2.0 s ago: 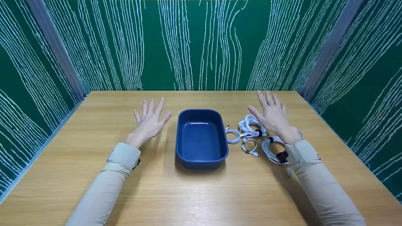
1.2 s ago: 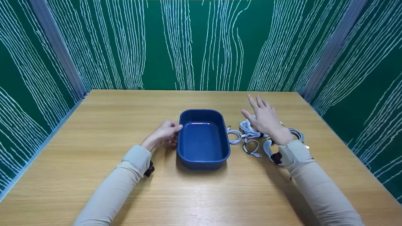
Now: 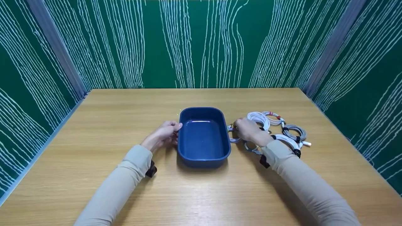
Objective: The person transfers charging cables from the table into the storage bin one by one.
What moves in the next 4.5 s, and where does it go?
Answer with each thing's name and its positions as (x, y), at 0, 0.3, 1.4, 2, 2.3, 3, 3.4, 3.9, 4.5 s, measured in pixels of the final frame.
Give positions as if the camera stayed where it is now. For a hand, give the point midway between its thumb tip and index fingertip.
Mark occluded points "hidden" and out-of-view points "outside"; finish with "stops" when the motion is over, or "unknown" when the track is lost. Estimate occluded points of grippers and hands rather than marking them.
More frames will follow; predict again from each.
small white coiled cable with yellow tie: (234, 135) (234, 136) (241, 128) (240, 125) (236, 125) (234, 123) (229, 123) (224, 124) (220, 124)
right hand: (245, 129) (244, 130) (250, 121) (249, 118) (245, 117) (242, 116) (238, 116) (232, 116) (228, 116)

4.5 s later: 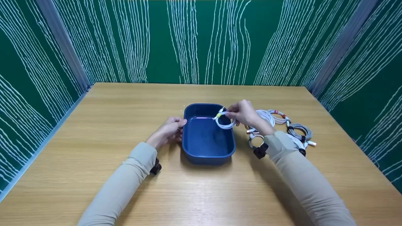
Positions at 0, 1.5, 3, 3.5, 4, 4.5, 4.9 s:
small white coiled cable with yellow tie: (225, 121) (210, 123) (205, 134) stops
right hand: (233, 113) (218, 115) (243, 107) (260, 110) (267, 113) (268, 114) (274, 116)

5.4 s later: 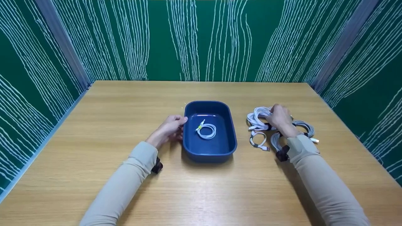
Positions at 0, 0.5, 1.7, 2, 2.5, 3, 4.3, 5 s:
large white coiled cable with black strap: (261, 119) (261, 119) (261, 118) (260, 118) (260, 117) (256, 114) (250, 107) (243, 106)
right hand: (278, 114) (279, 118) (280, 117) (280, 116) (279, 114) (276, 111) (270, 104) (263, 103)

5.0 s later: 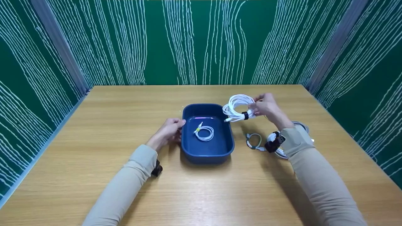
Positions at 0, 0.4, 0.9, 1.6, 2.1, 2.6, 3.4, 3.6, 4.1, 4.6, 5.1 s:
large white coiled cable with black strap: (239, 107) (236, 108) (233, 109) (229, 109) (226, 110) (224, 110) (220, 111) (218, 111) (214, 111) (211, 111) (208, 114)
right hand: (259, 104) (255, 104) (252, 104) (248, 106) (246, 105) (243, 106) (239, 107) (237, 107) (233, 105) (230, 106) (226, 108)

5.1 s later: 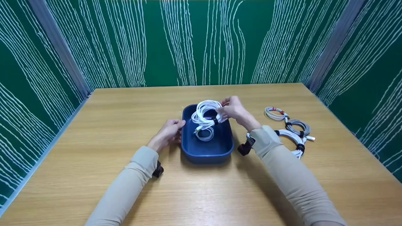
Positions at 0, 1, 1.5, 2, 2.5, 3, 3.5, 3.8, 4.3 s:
large white coiled cable with black strap: (208, 114) (204, 123) stops
right hand: (226, 108) (226, 103) (253, 101) (285, 109) (289, 118) (295, 121) (298, 123) (299, 123) (312, 123)

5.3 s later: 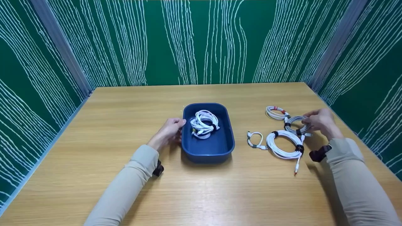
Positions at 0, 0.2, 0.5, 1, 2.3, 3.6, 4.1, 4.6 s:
gray coiled cable with two black straps: (298, 125) (297, 123) (293, 119) (284, 115) (264, 113) (255, 115) (251, 116) (245, 117)
right hand: (311, 118) (311, 115) (308, 111) (298, 106) (278, 104) (269, 105) (265, 105) (258, 106)

